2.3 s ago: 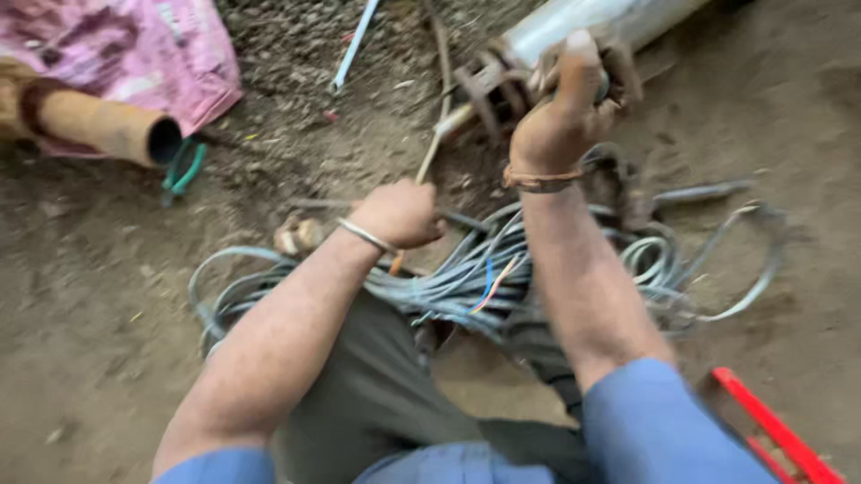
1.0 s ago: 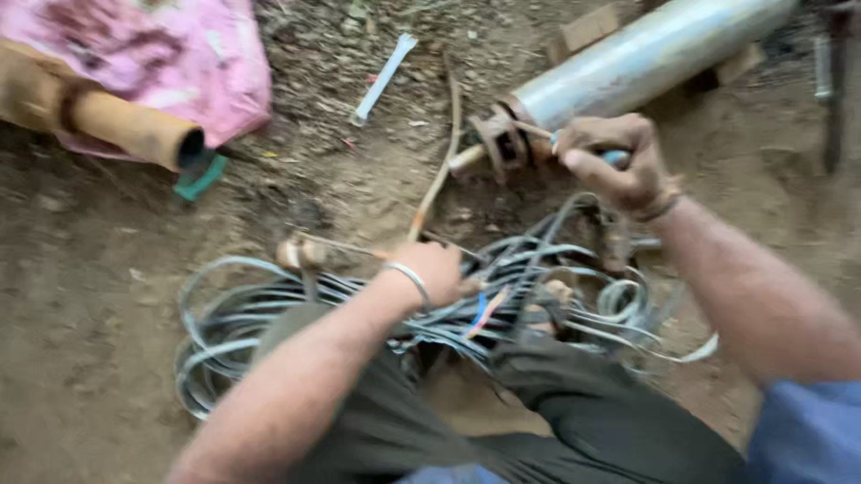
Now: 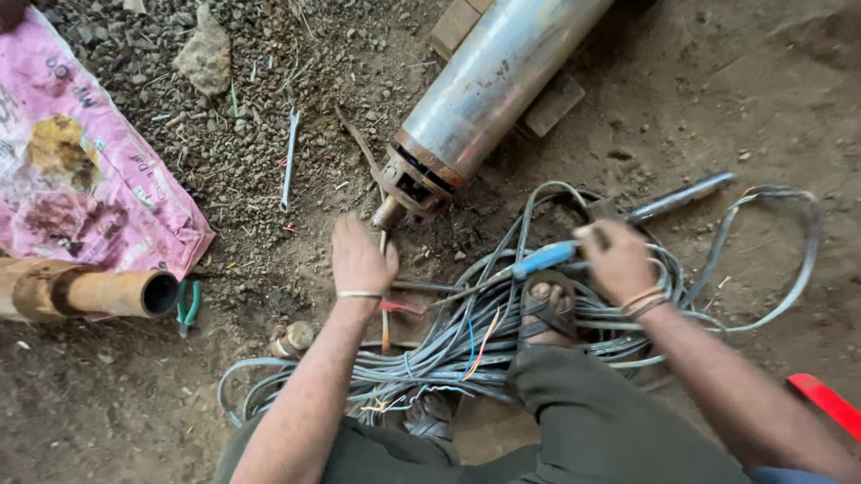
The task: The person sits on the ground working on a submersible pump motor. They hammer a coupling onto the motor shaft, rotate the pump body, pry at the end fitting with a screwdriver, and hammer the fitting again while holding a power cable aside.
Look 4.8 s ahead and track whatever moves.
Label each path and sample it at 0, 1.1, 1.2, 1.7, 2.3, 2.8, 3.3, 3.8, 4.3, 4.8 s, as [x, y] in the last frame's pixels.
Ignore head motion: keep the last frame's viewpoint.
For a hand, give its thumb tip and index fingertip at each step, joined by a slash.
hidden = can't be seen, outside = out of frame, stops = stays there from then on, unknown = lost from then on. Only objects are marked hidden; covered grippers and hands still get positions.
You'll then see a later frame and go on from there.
steel submersible pump motor: [487, 78] [483, 86] [502, 83] [498, 100] [486, 105] [485, 121] [472, 137] [477, 133] [471, 138] [471, 139]
sledge hammer with metal handle: [646, 211] [620, 246] [627, 258] [649, 291] [519, 237] [531, 230] [482, 244] [490, 247] [538, 237] [479, 251]
blue-handled screwdriver: [518, 270] [525, 241] stops
left hand: [390, 243]/[355, 212] [401, 211]/[379, 213] [413, 212]/[398, 199] [415, 209]/[405, 215] [406, 228]/[383, 223] [402, 226]/[381, 223] [393, 226]/[378, 222] [397, 230]/[379, 222] [394, 229]/[377, 221] [383, 230]/[372, 225]
right hand: [586, 230]/[593, 229] [603, 264]/[613, 262] [612, 267]/[620, 262] [612, 291]/[615, 295] [498, 234]/[504, 244] [498, 230]/[501, 240] [481, 237]/[488, 248] [482, 241]/[486, 251] [505, 226]/[511, 240] [473, 244]/[490, 253]

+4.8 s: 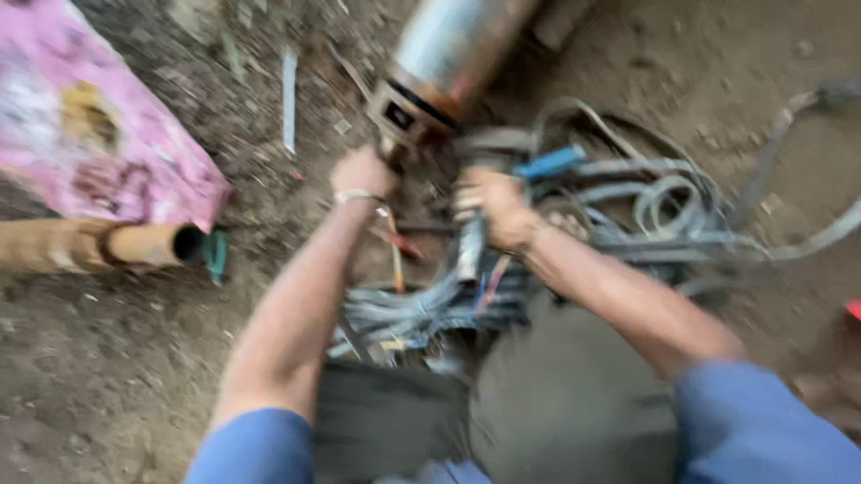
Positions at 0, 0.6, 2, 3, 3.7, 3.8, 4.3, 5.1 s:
steel submersible pump motor: [455, 47] outside outside outside outside outside outside outside
sledge hammer with metal handle: [482, 181] [476, 122] [447, 54] [671, 201] [673, 210] [628, 175] [439, 56] [418, 67]
left hand: [386, 171]/[376, 167] [404, 181]/[379, 171] [314, 226]/[344, 222] [390, 101]/[419, 112] [448, 137]/[407, 124] [429, 130]/[412, 117] [430, 161]/[388, 135] [347, 209]/[375, 196]
right hand: [475, 175]/[493, 184] [460, 165]/[468, 155] [437, 97]/[453, 60] [643, 241]/[654, 238] [629, 220]/[638, 225] [599, 199]/[607, 203] [421, 68]/[440, 89] [390, 68]/[410, 93]

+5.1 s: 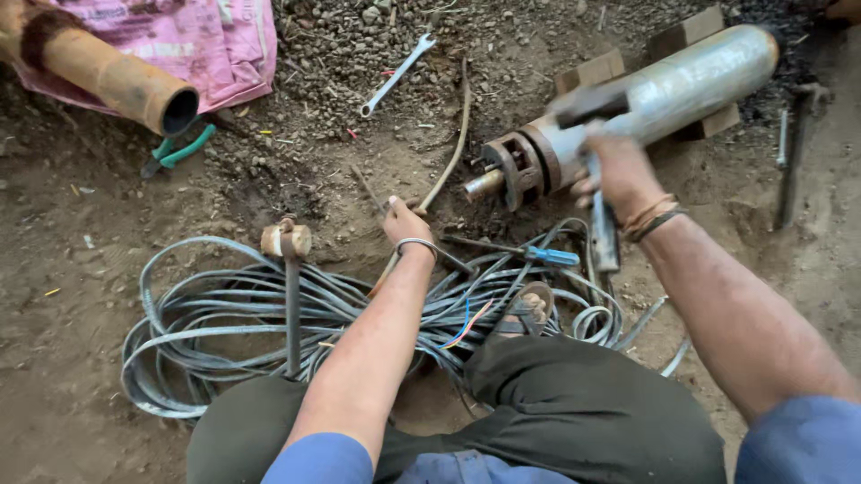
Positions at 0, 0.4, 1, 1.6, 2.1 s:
sledge hammer with metal handle: [595, 148] [619, 120] [539, 174] [616, 117] [545, 180]
left hand: [388, 191]/[417, 196] [372, 194]/[400, 203] [367, 201]/[385, 209] [373, 197]/[387, 207] [379, 190]/[383, 202]
right hand: [576, 134]/[566, 157] [603, 114]/[589, 140] [546, 151]/[547, 177] [599, 114]/[584, 141] [557, 141]/[550, 167]

